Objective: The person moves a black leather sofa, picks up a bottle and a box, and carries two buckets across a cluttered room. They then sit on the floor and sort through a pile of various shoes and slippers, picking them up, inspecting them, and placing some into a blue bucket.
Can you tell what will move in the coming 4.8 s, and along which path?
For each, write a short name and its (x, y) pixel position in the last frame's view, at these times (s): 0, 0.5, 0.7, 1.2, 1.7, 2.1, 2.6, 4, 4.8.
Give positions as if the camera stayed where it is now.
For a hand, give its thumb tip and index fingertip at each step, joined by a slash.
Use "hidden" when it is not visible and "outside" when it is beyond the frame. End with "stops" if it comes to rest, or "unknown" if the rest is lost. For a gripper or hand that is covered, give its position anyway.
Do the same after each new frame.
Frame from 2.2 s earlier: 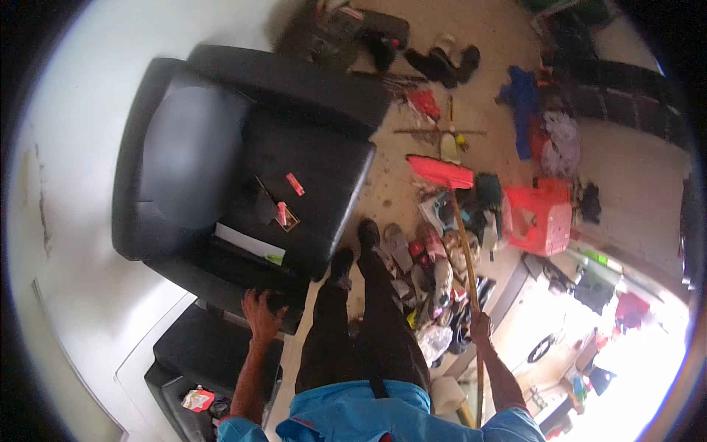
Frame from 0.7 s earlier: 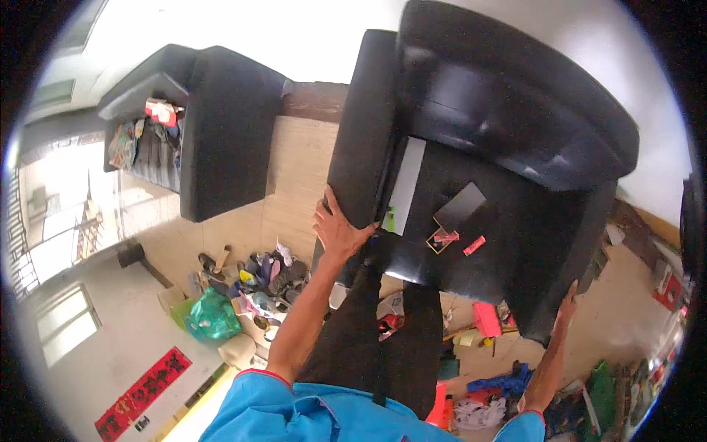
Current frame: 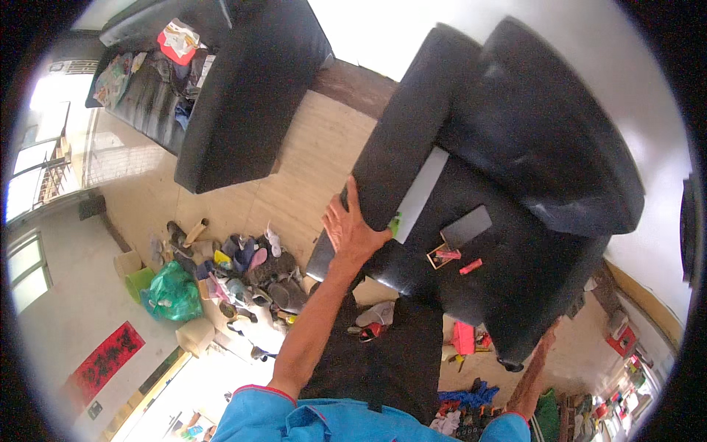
black leather armchair: (481, 199) (443, 166) (432, 159) (411, 149) (400, 140) (405, 138) (399, 134) (428, 153) (460, 170)
left hand: (386, 228)/(349, 177) (328, 193)/(292, 145) (317, 192)/(281, 144) (287, 178)/(252, 132) (272, 166)/(241, 124) (260, 156)/(233, 120) (259, 153)/(230, 120) (426, 222)/(417, 181) (487, 223)/(489, 184)
right hand: (555, 314)/(551, 320) (539, 299)/(529, 314) (537, 298)/(523, 310) (519, 293)/(515, 299) (508, 281)/(500, 290) (493, 280)/(485, 293) (490, 283)/(491, 293) (465, 269)/(464, 280) (523, 322)/(519, 325)

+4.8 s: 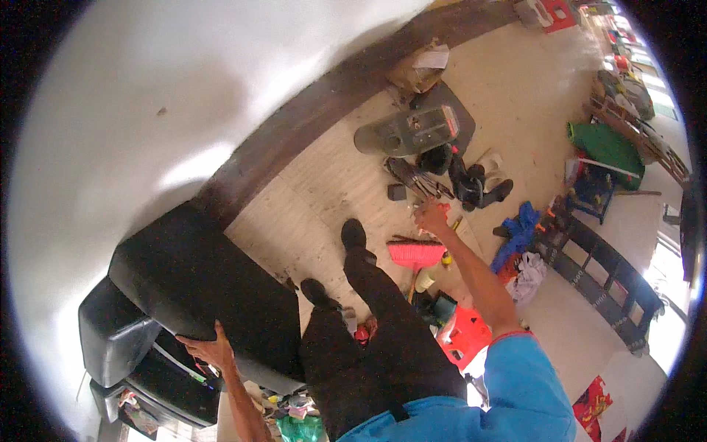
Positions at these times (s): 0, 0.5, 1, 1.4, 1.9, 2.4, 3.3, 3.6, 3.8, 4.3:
olive green jerry can: (407, 130) (407, 130) (400, 136) (320, 157) (230, 186) (218, 188) (226, 180) stops
left hand: (215, 317)/(175, 333) (215, 319)/(175, 332) (216, 319)/(175, 332) (217, 320)/(176, 333) (218, 318)/(178, 333) (218, 318)/(178, 332) (223, 331)/(189, 330) (354, 317)/(338, 296) (377, 344)/(376, 324) (355, 343)/(352, 333)
right hand: (415, 210)/(418, 214) (419, 179)/(425, 173) (433, 136)/(428, 127) (339, 154)/(335, 144) (230, 196)/(229, 192) (222, 206)/(218, 197) (409, 260)/(410, 261) (425, 254)/(425, 256) (433, 260)/(433, 264) (415, 287)/(407, 292)

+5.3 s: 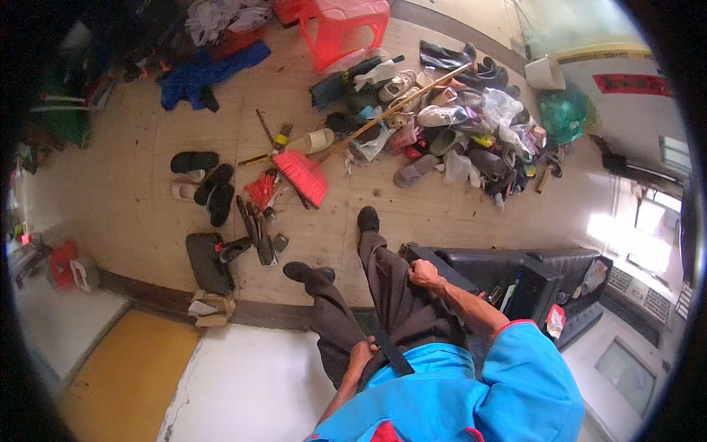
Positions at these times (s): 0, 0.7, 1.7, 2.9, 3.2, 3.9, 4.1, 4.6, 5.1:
red broom with wooden handle: (370, 125) (370, 125) (385, 136) (408, 176) stops
plastic bottle with yellow and red label: (444, 97) (444, 97) (444, 97) (444, 97) (442, 99) (431, 150) (404, 160) (387, 169) (401, 195)
left hand: (377, 347)/(372, 344) (408, 281)/(400, 273) (372, 188)/(368, 181) (367, 168)/(362, 165) (364, 158)/(361, 154) (372, 183)/(364, 180) (385, 180)/(374, 183) (405, 172)/(389, 172) (406, 206)/(391, 198)
right hand: (410, 270)/(413, 271) (435, 211)/(433, 219) (388, 119)/(391, 118) (442, 121)/(454, 118) (441, 94)/(457, 97) (428, 155)/(431, 164) (408, 167)/(410, 174) (394, 189)/(391, 191) (418, 177)/(410, 182)

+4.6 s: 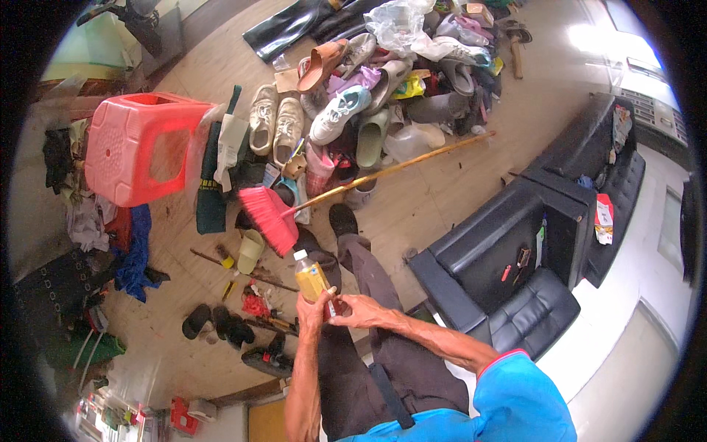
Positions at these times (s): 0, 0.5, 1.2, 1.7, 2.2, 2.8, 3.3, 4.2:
plastic bottle with yellow and red label: (316, 285) (348, 305) (352, 332) (320, 323) (314, 339) (386, 244) (444, 203) (538, 113)
left hand: (331, 288)/(321, 283) (356, 324)/(340, 311) (358, 349)/(337, 319) (331, 338)/(307, 317) (333, 349)/(307, 334) (394, 257)/(380, 244) (459, 209)/(434, 199) (544, 116)/(527, 112)
right hand: (333, 320)/(337, 300) (349, 282)/(349, 275) (354, 305)/(360, 313) (393, 306)/(389, 309) (454, 258)/(449, 265) (491, 285)/(485, 290) (526, 236)/(521, 241) (523, 81)/(525, 86)

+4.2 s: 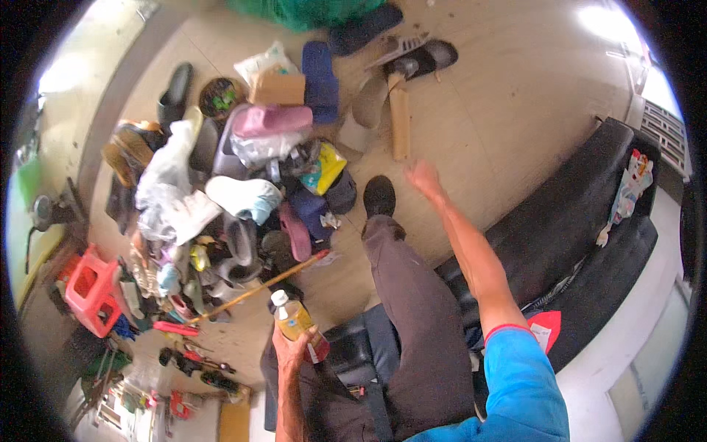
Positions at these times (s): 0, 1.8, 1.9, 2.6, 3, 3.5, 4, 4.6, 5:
plastic bottle with yellow and red label: (298, 326) (289, 289) (287, 291) (269, 414) outside outside outside outside outside
brown cardboard tube: (400, 118) (289, 262) (286, 262) (284, 315) (261, 373) (265, 396) (283, 412) (302, 420) (288, 413)
small cardboard box with white label: (277, 90) (309, 138) (307, 155) (307, 383) outside outside outside outside outside
left hand: (311, 330)/(293, 314) (299, 298)/(290, 279) (296, 299)/(288, 281) (271, 437)/(274, 386) outside outside outside outside outside
right hand: (403, 166)/(415, 166) (315, 160)/(333, 125) (318, 175)/(329, 137) (334, 353)/(321, 326) (333, 390)/(334, 358) (394, 303)/(410, 279) (208, 407)/(219, 398) (192, 361)/(196, 357) (158, 394)/(160, 387)

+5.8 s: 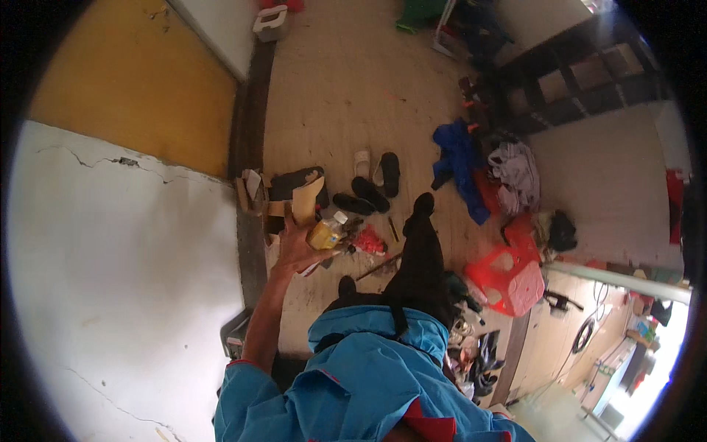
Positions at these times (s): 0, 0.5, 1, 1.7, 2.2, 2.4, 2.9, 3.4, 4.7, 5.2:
plastic bottle with yellow and red label: (324, 238) (330, 157) (329, 71) outside outside outside outside outside outside outside
brown cardboard tube: (304, 208) (304, 139) (306, 61) outside outside outside outside outside outside outside
small cardboard box with white label: (276, 222) (288, 161) (299, 73) outside outside outside outside outside outside outside
left hand: (333, 255)/(318, 223) (348, 159)/(318, 148) (342, 64)/(317, 68) outside outside outside outside outside outside outside
right hand: (441, 340)/(438, 342) (510, 173)/(507, 181) (456, 61)/(455, 69) (421, 6)/(421, 13) outside outside outside outside outside outside

